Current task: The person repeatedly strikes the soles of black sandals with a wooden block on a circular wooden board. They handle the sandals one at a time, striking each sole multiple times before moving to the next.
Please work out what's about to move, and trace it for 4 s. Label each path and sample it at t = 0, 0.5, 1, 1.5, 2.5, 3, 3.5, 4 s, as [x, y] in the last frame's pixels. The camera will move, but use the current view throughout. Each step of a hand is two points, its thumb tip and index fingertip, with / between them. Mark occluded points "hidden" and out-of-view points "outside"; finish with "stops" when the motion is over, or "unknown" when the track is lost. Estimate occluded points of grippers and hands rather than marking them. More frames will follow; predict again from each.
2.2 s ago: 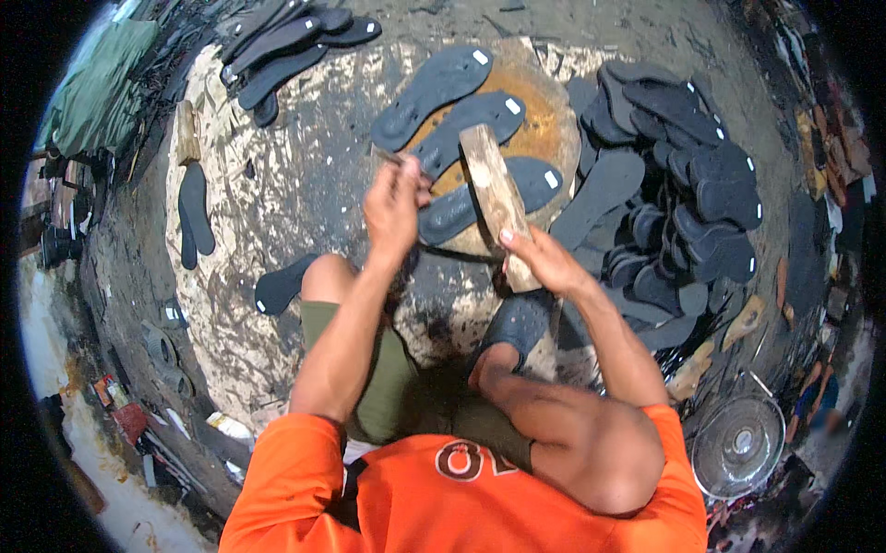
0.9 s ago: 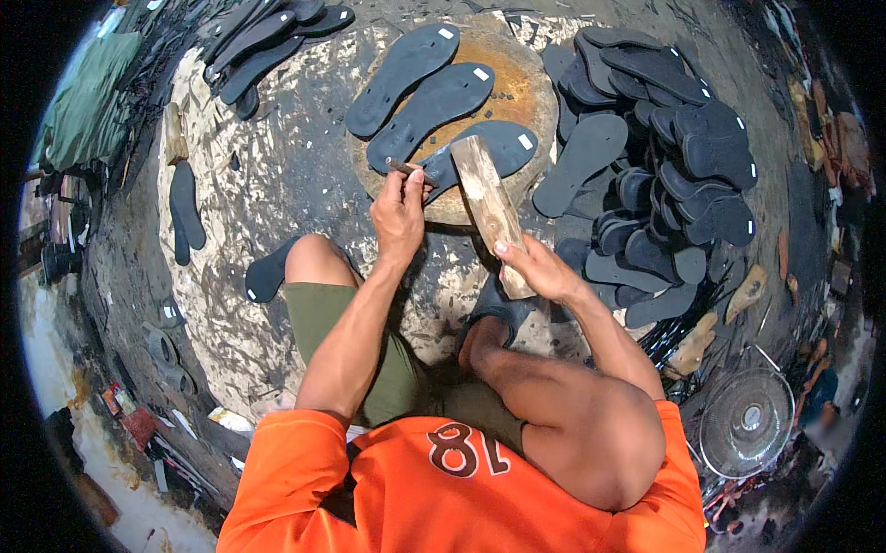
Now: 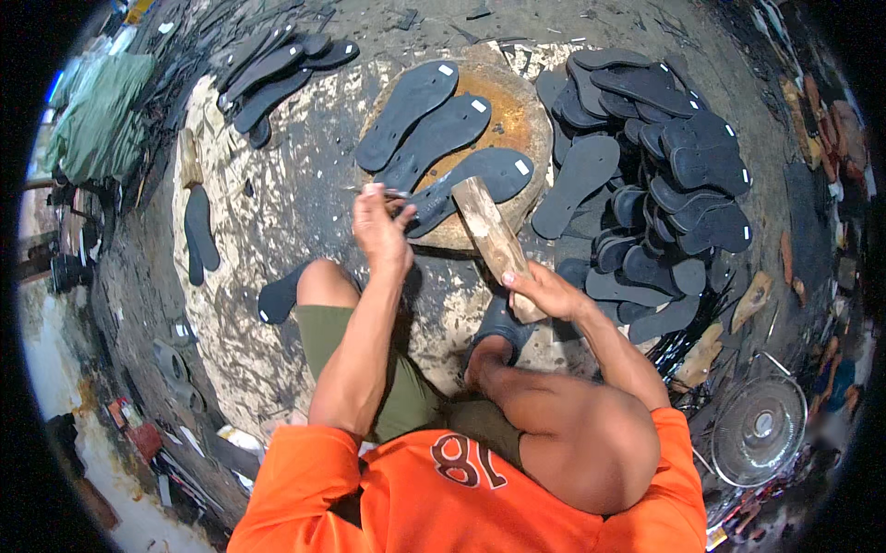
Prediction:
wooden block: [493, 243] [563, 161] [522, 127] [494, 208] [556, 131] [567, 135] [553, 133] [546, 131]
metal hole punch: [388, 194] [518, 219] hidden hidden [526, 170] [539, 173] [518, 172] [501, 168]
black sandal sole: [435, 141] [435, 141] [458, 128] hidden hidden hidden hidden hidden
black sandal sole: [464, 189] [477, 189] [422, 117] [687, 85] hidden hidden hidden hidden
black sandal sole: [194, 257] [194, 257] [194, 257] [194, 257] [194, 257] [203, 220] hidden hidden
black sandal sole: [202, 227] [202, 227] [202, 227] [202, 227] [202, 227] [196, 241] [259, 292] [431, 85]
left hand: [384, 189]/[394, 190] [452, 238]/[447, 192] [396, 171]/[381, 125] [649, 142]/[628, 72] [221, 246]/[197, 247] [217, 264]/[197, 253] [296, 308]/[263, 302] [404, 132]/[417, 93]
right hand: [501, 276]/[500, 281] [538, 202]/[546, 185] [499, 160]/[516, 148] [523, 144]/[533, 121] [549, 143]/[543, 156] [562, 151]/[555, 157] [544, 149]/[537, 158] [528, 153]/[524, 147]

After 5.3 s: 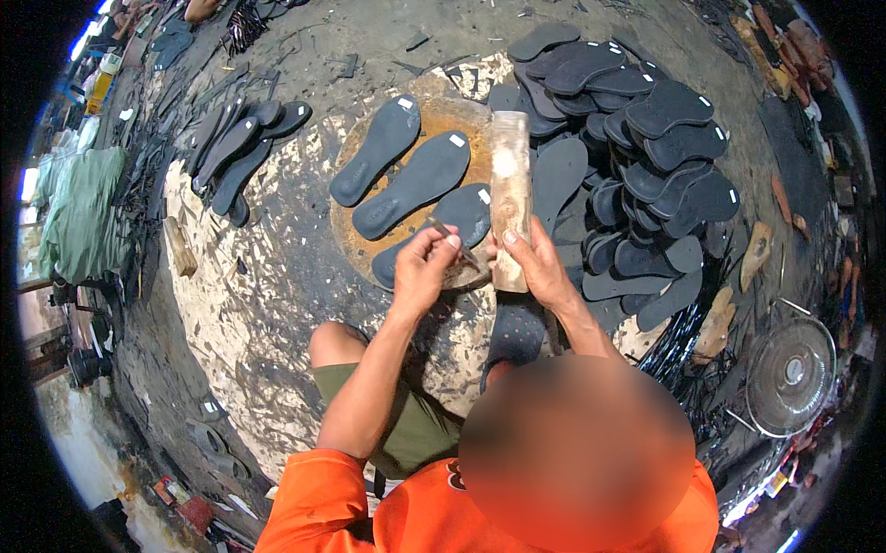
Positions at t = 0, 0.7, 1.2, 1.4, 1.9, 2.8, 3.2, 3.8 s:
wooden block: [511, 198] [515, 219] [516, 218] [559, 153] [509, 229] [630, 78] [487, 178] [480, 184]
metal hole punch: [451, 241] [444, 188] [444, 187] [447, 191] [459, 198] [423, 139] [423, 144] [365, 114]
left hand: [456, 240]/[456, 234] [448, 191]/[449, 190] [454, 195]/[452, 192] [457, 203]/[454, 195] [465, 205]/[460, 199] [435, 148]/[432, 146] [436, 151]/[430, 147] [371, 110]/[376, 115]
right hand: [501, 240]/[498, 217] [517, 247]/[511, 244] [517, 247]/[511, 249] [567, 192]/[547, 187] [517, 252]/[508, 256] [631, 93]/[581, 71] [495, 198]/[488, 217] [488, 207]/[485, 218]

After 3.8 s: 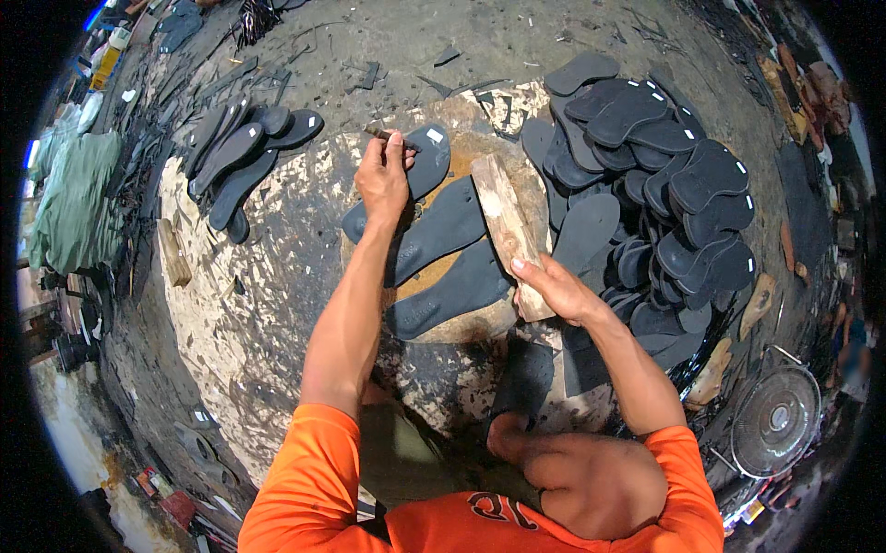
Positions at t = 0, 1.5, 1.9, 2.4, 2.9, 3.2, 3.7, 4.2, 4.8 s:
wooden block: [508, 232] [449, 192] [444, 181] [402, 210] [425, 196] [460, 212] [464, 222] [459, 233] [437, 257]
metal hole punch: [389, 138] [341, 194] [353, 184] [370, 206] [390, 232] [367, 203] [409, 204] [376, 225] [381, 233]
left hand: [397, 135]/[401, 140] [343, 190]/[354, 193] [359, 187]/[362, 188] [377, 202]/[371, 192] [404, 232]/[409, 236] [374, 203]/[376, 205] [403, 218]/[397, 210] [386, 232]/[389, 232] [415, 243]/[408, 232]
right hand: [516, 262]/[507, 265] [451, 224]/[460, 220] [456, 204]/[454, 215] [424, 254]/[449, 239] [427, 230]/[428, 224] [463, 246]/[468, 241] [450, 294]/[463, 235] [468, 258]/[465, 273] [463, 306]/[488, 294]

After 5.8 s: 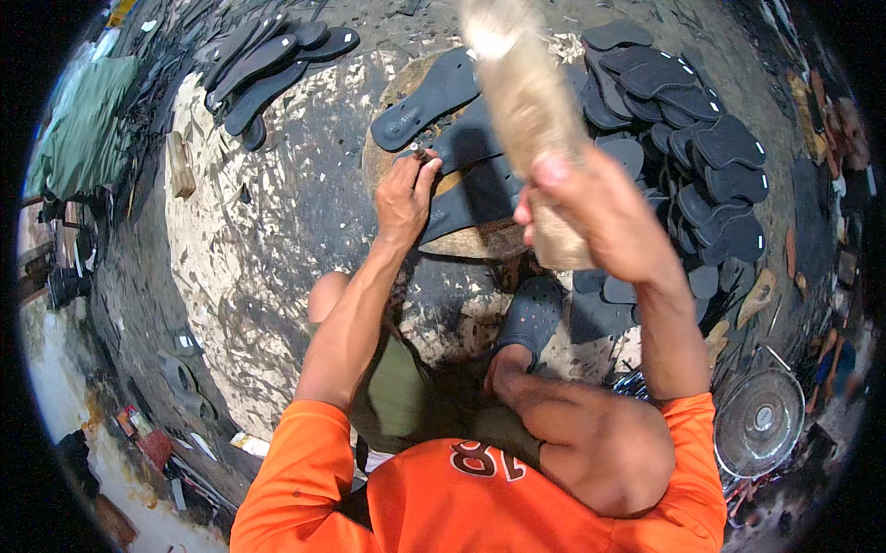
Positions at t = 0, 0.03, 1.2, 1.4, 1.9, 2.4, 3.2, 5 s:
wooden block: [533, 124] [561, 117] [520, 189] [513, 185] [528, 204] [782, 227] [532, 221] [574, 132]
metal hole punch: [424, 155] [418, 157] [470, 222] [471, 210] [439, 169] [445, 164] [455, 187] hidden
black sandal sole: [471, 199] [471, 199] [471, 199] [471, 199] [471, 199] [471, 199] [471, 199] [475, 73]
left hand: [437, 164]/[433, 158] [437, 166]/[432, 159] [477, 221]/[483, 218] [480, 214]/[490, 215] [443, 168]/[445, 161] [458, 175]/[455, 167] [466, 193]/[465, 189] [423, 142]/[423, 88]
right hand: [540, 162]/[524, 179] [572, 162]/[542, 167] [511, 229]/[507, 216] [511, 227]/[512, 212] [531, 234]/[528, 227] [837, 292]/[780, 126] [538, 250]/[530, 249] [545, 171]/[554, 154]

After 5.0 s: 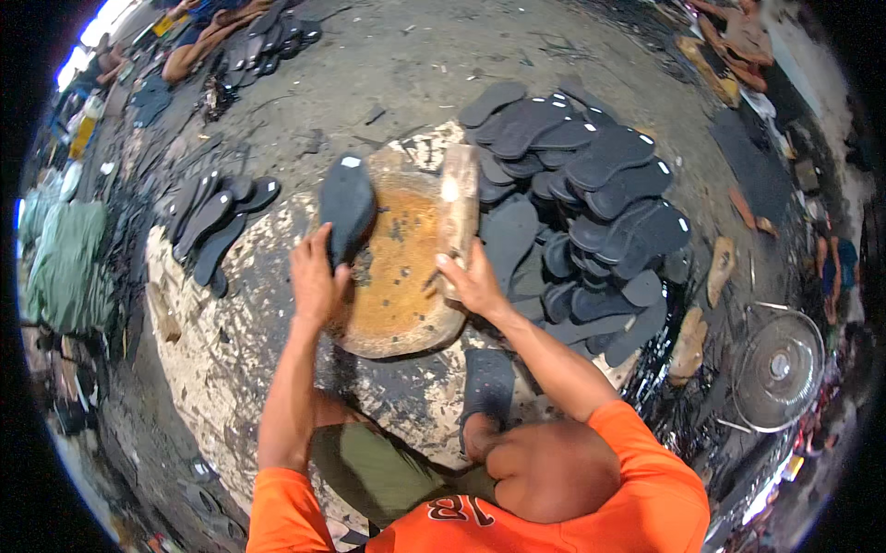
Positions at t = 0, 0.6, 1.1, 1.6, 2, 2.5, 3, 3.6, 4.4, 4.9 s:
wooden block: [458, 214] [474, 218] [485, 221] [492, 224] [479, 223] [474, 217] [472, 214] [486, 215] [471, 212] [465, 210]
metal hole punch: hidden hidden [465, 283] [467, 284] [457, 282] [452, 277] [454, 273] [466, 272] [452, 268] [444, 264]
black sandal sole: hidden hidden [174, 199] [174, 199] [174, 199] [207, 237] [190, 245] [216, 260] [219, 255] [273, 227]
black sandal sole: hidden hidden hidden hidden [225, 222] [230, 229] [371, 264] stops
black sandal sole: hidden hidden hidden [248, 231] [281, 284] stops
bunch of black sandal soles: [209, 225] [209, 225] [213, 218] [225, 270] [244, 378] stops
left hand: [343, 267]/[328, 224] [470, 178]/[451, 128] [204, 184]/[189, 180] [220, 230]/[216, 223] [228, 285]/[222, 280] [235, 237]/[216, 222] [210, 276]/[204, 268] [199, 270]/[204, 252] [241, 282]/[216, 266] [294, 280]/[271, 242]
right hand: [442, 258]/[451, 239] [448, 257]/[453, 232] [480, 258]/[485, 248] [478, 262]/[493, 246] [468, 262]/[480, 247] [463, 253]/[467, 240] [465, 250]/[471, 237] [474, 248]/[481, 239] [460, 246]/[465, 232] [455, 244]/[458, 234]

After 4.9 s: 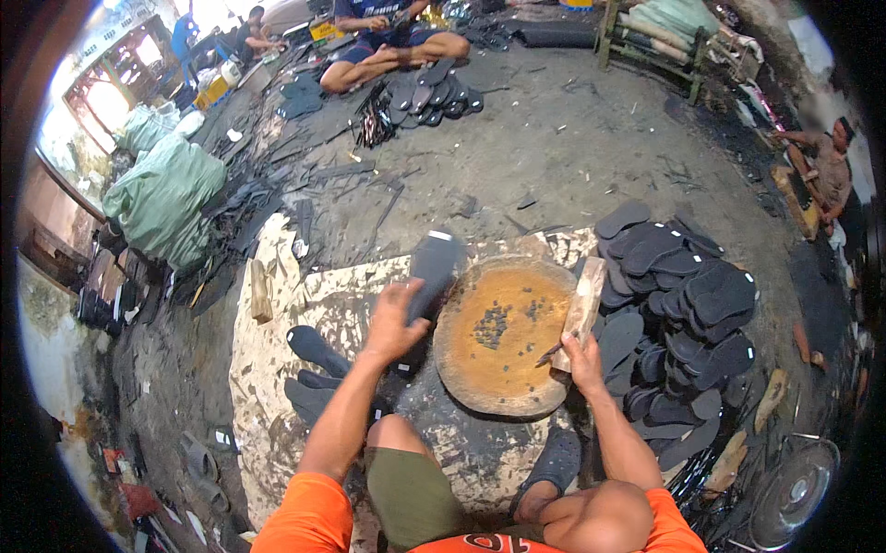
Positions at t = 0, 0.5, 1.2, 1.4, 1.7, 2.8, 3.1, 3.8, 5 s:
wooden block: [580, 311] [623, 353] [575, 345] [582, 365] [578, 363] [589, 363] [729, 435] [570, 386] [550, 356]
metal hole punch: [550, 353] [581, 383] [542, 380] [527, 379] [497, 347] [529, 341] [538, 349] [505, 302] [482, 251]
black sandal sole: [431, 274] [517, 335] [524, 371] stops
left hand: [416, 324]/[410, 283] [484, 360]/[497, 328] [544, 396]/[539, 392] [548, 391]/[549, 386] [520, 359]/[515, 350] [539, 349]/[534, 346] [546, 360]/[544, 351] [517, 308]/[513, 307] [493, 252]/[492, 256]
right hand: [565, 338]/[567, 330] [601, 375]/[600, 366] [566, 388]/[572, 369] [572, 391]/[558, 380] [565, 394]/[559, 388] [592, 382]/[580, 381] [657, 427]/[670, 367] [572, 406]/[562, 410] [557, 375]/[547, 385]

